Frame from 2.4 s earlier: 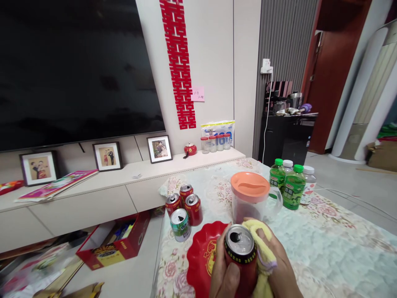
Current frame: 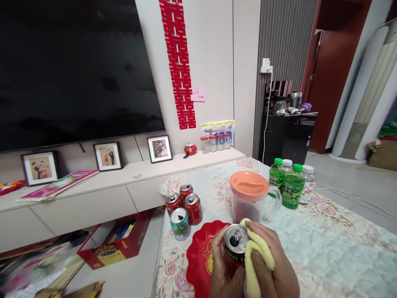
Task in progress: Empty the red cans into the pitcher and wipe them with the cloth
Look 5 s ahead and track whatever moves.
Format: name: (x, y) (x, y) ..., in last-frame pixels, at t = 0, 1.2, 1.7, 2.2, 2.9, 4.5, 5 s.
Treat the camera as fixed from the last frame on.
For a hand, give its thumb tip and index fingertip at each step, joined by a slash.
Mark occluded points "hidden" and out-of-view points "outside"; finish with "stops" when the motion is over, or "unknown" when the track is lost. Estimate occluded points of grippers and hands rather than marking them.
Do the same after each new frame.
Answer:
red drink can: (236, 252) (230, 247) (239, 259) (237, 256) (234, 252) hidden (214, 241)
yellow cloth: (256, 258) (249, 260) (262, 251) (239, 255) (254, 258) (240, 254) (233, 261)
left hand: (242, 260)/(230, 231) (233, 251)/(221, 227) (234, 263)/(228, 230) unknown
right hand: (250, 250)/(247, 227) (245, 251)/(242, 229) (255, 228)/(245, 224) (237, 247)/(235, 228) (252, 240)/(245, 224) (236, 235)/(229, 228) (229, 259)/(226, 235)

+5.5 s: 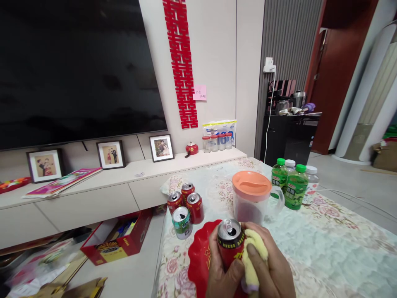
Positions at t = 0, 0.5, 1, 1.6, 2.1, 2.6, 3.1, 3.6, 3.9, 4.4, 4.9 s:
red drink can: (232, 246) (240, 255) (242, 257) (244, 260) (236, 253) (222, 244) (214, 238) (236, 249) (245, 261) (229, 244) (224, 239)
yellow cloth: (253, 257) (262, 255) (248, 256) (267, 257) (257, 253) (243, 254) (236, 256) (254, 261) (267, 260) (245, 253) (239, 252)
left hand: (237, 256)/(223, 224) (238, 263)/(231, 229) unknown
right hand: (248, 244)/(243, 227) (256, 227)/(245, 225) (244, 256)/(241, 230) (260, 230)/(247, 224) (253, 233)/(244, 225) (241, 239)/(234, 226) (234, 243)/(229, 234) (247, 250)/(244, 228) (262, 229)/(252, 222) (239, 254)/(244, 222) (239, 261)/(232, 236)

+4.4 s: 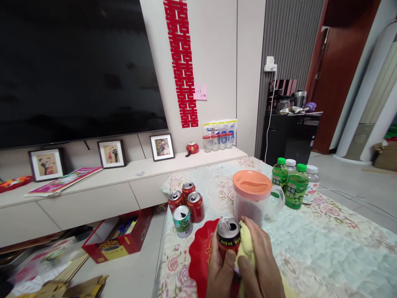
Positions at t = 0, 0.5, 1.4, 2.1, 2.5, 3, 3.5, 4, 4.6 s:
red drink can: (229, 243) (225, 238) (222, 237) (239, 249) (232, 247) (217, 236) (217, 237) (229, 242) (222, 239)
yellow cloth: (246, 251) (240, 250) (242, 271) outside (255, 295) (250, 297) outside outside outside
left hand: (227, 246)/(224, 224) (226, 243)/(217, 222) (222, 240)/(217, 222) (240, 256)/(231, 228) (235, 250)/(225, 225) (211, 235)/(209, 221) (209, 232)/(209, 218) (234, 248)/(224, 228) (221, 239)/(219, 224)
right hand: (240, 252)/(244, 221) (240, 258)/(233, 235) (242, 255)/(233, 234) (255, 226)/(247, 224) (249, 236)/(243, 225) (233, 250)/(228, 248) (239, 262)/(237, 265) (248, 240)/(248, 238) (240, 251)/(233, 251)

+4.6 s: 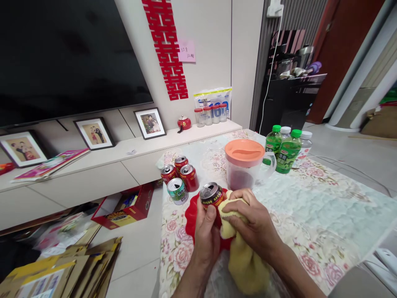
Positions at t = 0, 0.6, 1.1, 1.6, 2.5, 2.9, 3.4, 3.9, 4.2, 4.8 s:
red drink can: (213, 204) (215, 204) (212, 202) (209, 200) (217, 204) (210, 201) (219, 205) (228, 211) (225, 209) (232, 214)
yellow cloth: (244, 252) (249, 254) (246, 249) (247, 258) (243, 250) (248, 256) (251, 250) (255, 251) (252, 253) (258, 250)
right hand: (230, 212)/(223, 212) (231, 216)/(227, 218) (238, 204)/(235, 201) (231, 218)/(222, 223) (234, 206)/(230, 204) (231, 218)/(224, 219) (237, 205)/(235, 205) (245, 202)/(237, 199) (243, 204)/(239, 211) (251, 204)/(240, 203)

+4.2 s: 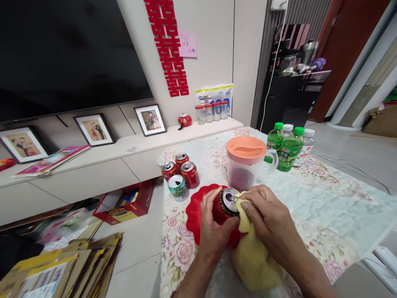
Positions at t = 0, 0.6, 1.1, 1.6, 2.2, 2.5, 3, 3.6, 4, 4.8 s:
red drink can: (226, 206) (233, 211) (231, 209) (226, 207) (219, 201) stops
yellow cloth: (253, 250) (259, 247) (258, 252) (259, 244) (249, 247) (250, 245) (247, 249) stops
left hand: (239, 215)/(221, 189) (244, 227)/(232, 191) (246, 223)/(229, 191) (235, 215)/(221, 190) (223, 204)/(212, 186) (224, 206)/(217, 187) (224, 203)/(215, 186) (233, 209)/(213, 187) stops
right hand: (244, 201)/(240, 208) (252, 201)/(241, 200) (249, 205)/(247, 216) (256, 195)/(248, 195) (233, 202)/(230, 201) (241, 194)/(239, 194) (233, 205)/(227, 200) (237, 202)/(231, 199) stops

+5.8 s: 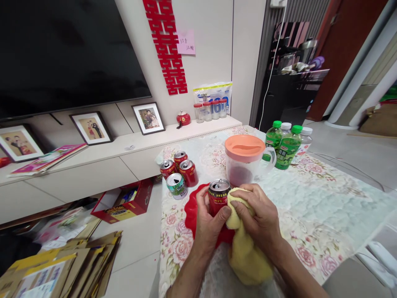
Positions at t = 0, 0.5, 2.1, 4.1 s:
left hand: (228, 205)/(211, 187) (225, 204)/(212, 189) (217, 201)/(216, 187) (220, 202)/(216, 189)

